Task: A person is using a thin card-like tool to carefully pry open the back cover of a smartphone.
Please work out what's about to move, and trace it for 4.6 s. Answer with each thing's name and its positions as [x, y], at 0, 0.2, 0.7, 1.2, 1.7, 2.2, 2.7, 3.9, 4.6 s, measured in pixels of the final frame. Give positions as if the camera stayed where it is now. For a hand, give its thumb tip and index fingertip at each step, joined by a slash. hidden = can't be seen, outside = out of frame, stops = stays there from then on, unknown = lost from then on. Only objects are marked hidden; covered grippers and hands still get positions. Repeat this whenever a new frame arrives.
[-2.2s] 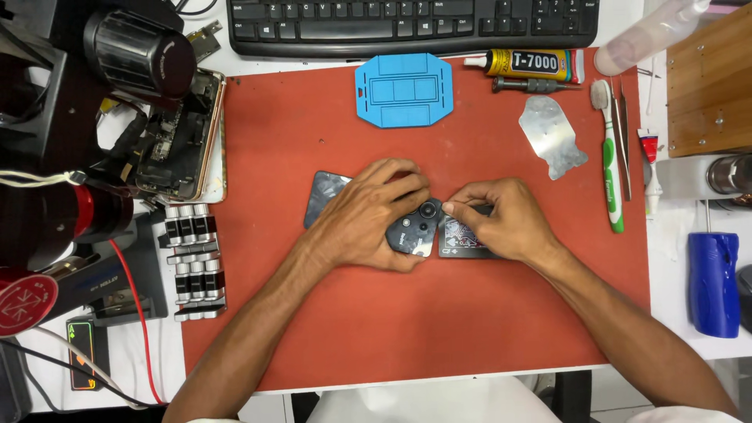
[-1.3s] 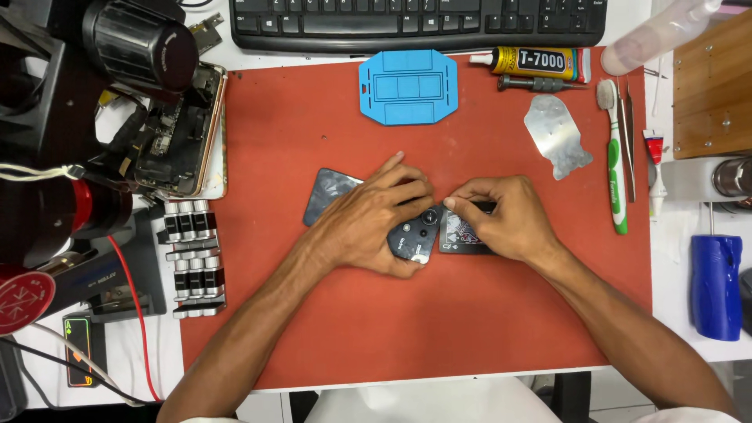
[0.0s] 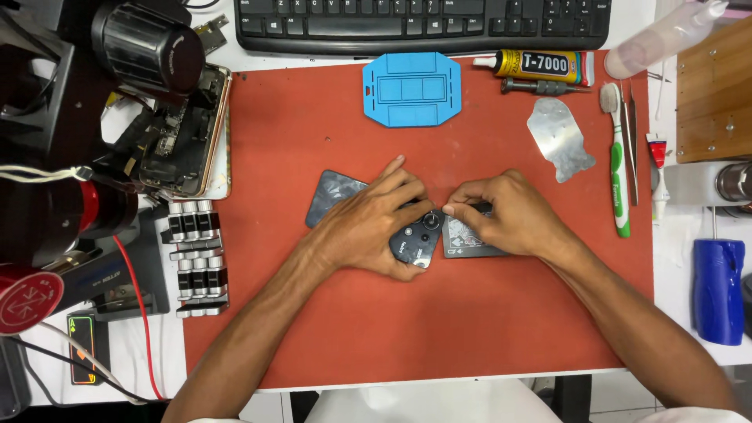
left hand: [417, 270]/[432, 207] [419, 270]/[433, 207] [423, 266]/[431, 206] [421, 260]/[426, 201] [424, 260]/[426, 199] [421, 266]/[428, 202] [419, 270]/[429, 208] [414, 272]/[427, 212] [412, 272]/[412, 208]
right hand: [453, 208]/[451, 216] [453, 209]/[451, 219] [450, 201]/[447, 208] [450, 206]/[447, 215] [448, 212]/[443, 220] [449, 207]/[444, 216] [448, 205]/[443, 212] [441, 204]/[437, 209] [440, 217]/[436, 217]

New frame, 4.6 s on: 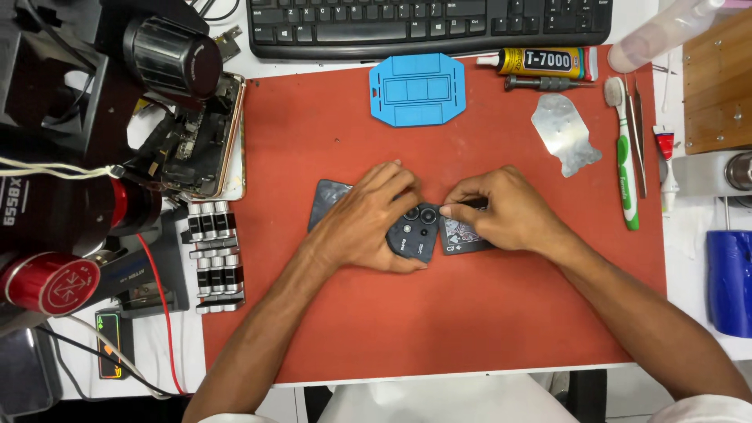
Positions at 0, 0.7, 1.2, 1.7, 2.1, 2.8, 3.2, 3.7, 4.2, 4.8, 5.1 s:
dark blue smartphone: [375, 220] [374, 224] [379, 221] [386, 219] [398, 214] [398, 215] [387, 196] stops
black playing card: [476, 223] [478, 210] [494, 228] [497, 208] [498, 201] [494, 184] [516, 170] [492, 193] [488, 189] stops
left hand: [420, 265]/[419, 203] [423, 270]/[421, 207] [430, 264]/[423, 203] [408, 250]/[400, 187] [434, 209]/[391, 158] [369, 240]/[433, 217] [372, 228]/[399, 181] [417, 243]/[408, 175] [430, 237]/[408, 171] stops
right hand: [447, 211]/[443, 212] [448, 192]/[444, 193] [466, 215]/[460, 216] [477, 185]/[469, 184] [477, 193]/[471, 182] [489, 183]/[481, 175] [532, 166]/[496, 156] [478, 209]/[478, 171] [469, 187]/[478, 196] [474, 185]/[488, 196] [472, 183]/[485, 194]

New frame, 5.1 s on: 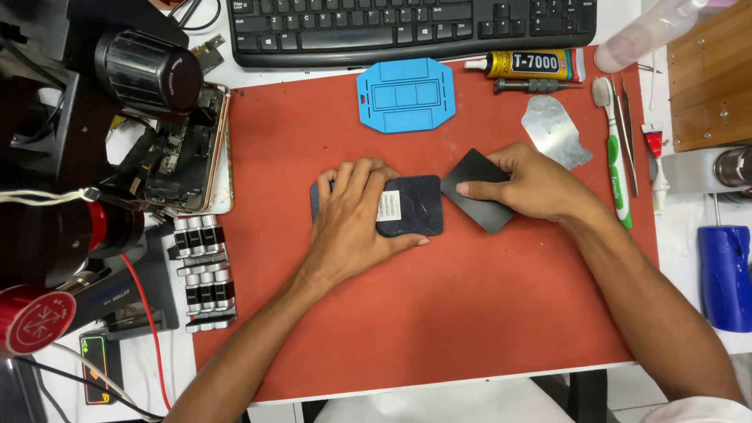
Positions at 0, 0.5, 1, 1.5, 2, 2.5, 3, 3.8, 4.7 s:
black playing card: [483, 190] [482, 192] [489, 203] [488, 213] [486, 226] [486, 227] [483, 230] [486, 227] [479, 221]
left hand: [419, 242]/[398, 179] [428, 236]/[405, 175] [434, 233]/[408, 169] [437, 236]/[410, 174] [435, 235]/[410, 175] [434, 234]/[408, 175] [434, 227]/[402, 172] [399, 234]/[380, 172] [414, 221]/[382, 166]
right hand: [464, 188]/[477, 199] [455, 192]/[448, 175] [454, 196]/[453, 199] [450, 210]/[440, 208] [449, 225]/[439, 224] [450, 224]/[442, 224] [448, 219]/[450, 223] [454, 211]/[457, 218] [452, 196]/[450, 202]

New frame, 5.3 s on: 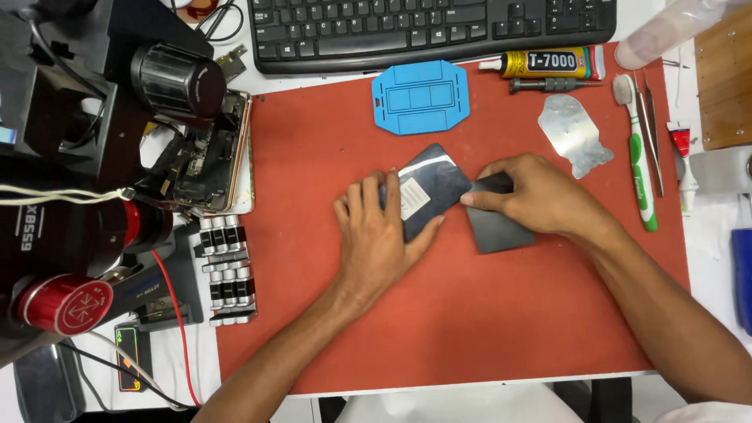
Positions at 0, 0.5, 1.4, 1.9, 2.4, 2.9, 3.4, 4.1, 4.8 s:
dark blue smartphone: [407, 202] [439, 232] stops
black playing card: [499, 214] [511, 172] [507, 188] [509, 197] [505, 177] [503, 166] [495, 159] [480, 155] [482, 158]
left hand: [441, 225]/[397, 175] [449, 304]/[416, 198] [456, 309]/[473, 218] [460, 309]/[473, 216] [481, 272]/[465, 167] [492, 281]/[480, 158] [461, 315]/[467, 178] [473, 304]/[442, 185] [473, 305]/[429, 182]
right hand: [469, 199]/[474, 194] [482, 173]/[513, 179] [472, 187]/[493, 197] [473, 194]/[473, 198] [486, 169]/[495, 145] [488, 158]/[492, 112] [480, 156]/[483, 132] [452, 177]/[461, 174] [455, 182]/[459, 182]

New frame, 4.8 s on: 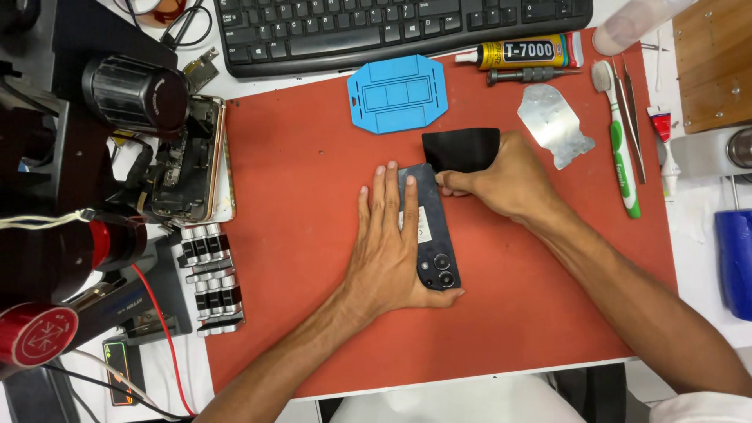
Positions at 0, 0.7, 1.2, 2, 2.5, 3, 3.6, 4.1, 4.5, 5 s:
dark blue smartphone: [418, 230] [417, 231] [418, 234] [418, 236] [418, 238] [417, 237] [418, 237] [415, 241] stops
black playing card: [462, 152] [471, 159] [490, 181] [490, 198] [490, 209] [489, 199] [486, 188] [479, 193] [473, 191] [468, 191]
left hand: [461, 300]/[410, 178] [452, 302]/[431, 180] [443, 308]/[443, 188] [442, 307]/[446, 185] [444, 311]/[453, 192] [449, 262]/[428, 167] [446, 248]/[435, 165] [420, 186]/[431, 172] [420, 183]/[425, 184] [420, 184]/[423, 189]
right hand: [437, 178]/[440, 177] [471, 146]/[476, 117] [470, 190]/[462, 175] [449, 197]/[435, 185] [451, 202]/[433, 188] [464, 195]/[464, 179] [464, 188]/[463, 180] [459, 187]/[462, 187] [449, 186]/[450, 184] [446, 189]/[445, 183]

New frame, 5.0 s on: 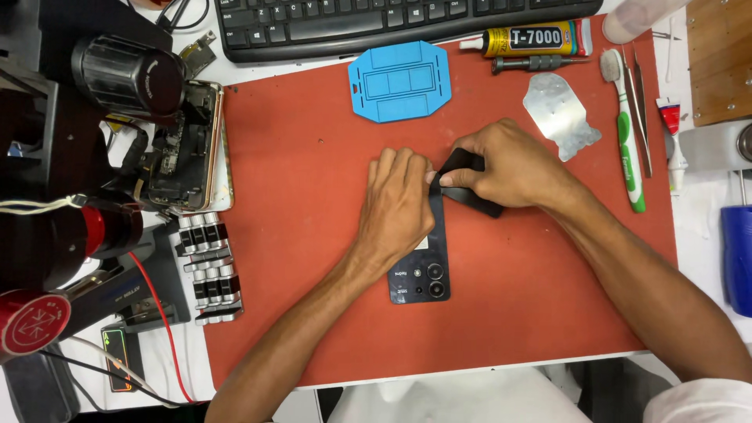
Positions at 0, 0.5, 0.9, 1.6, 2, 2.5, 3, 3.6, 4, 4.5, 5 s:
black playing card: [474, 182] [476, 185] [483, 187] [473, 174] [466, 175] [469, 176] [465, 184] [465, 189] [461, 194] [463, 185] [467, 198]
right hand: [451, 179]/[450, 173] [448, 183]/[446, 176] [469, 193]/[457, 174] [464, 173]/[462, 166] [454, 173]/[454, 167] [459, 175]/[459, 170] [453, 183]/[457, 178] [450, 189]/[454, 181] [443, 196]/[446, 185] [466, 201]/[452, 166] [469, 206]/[465, 200]

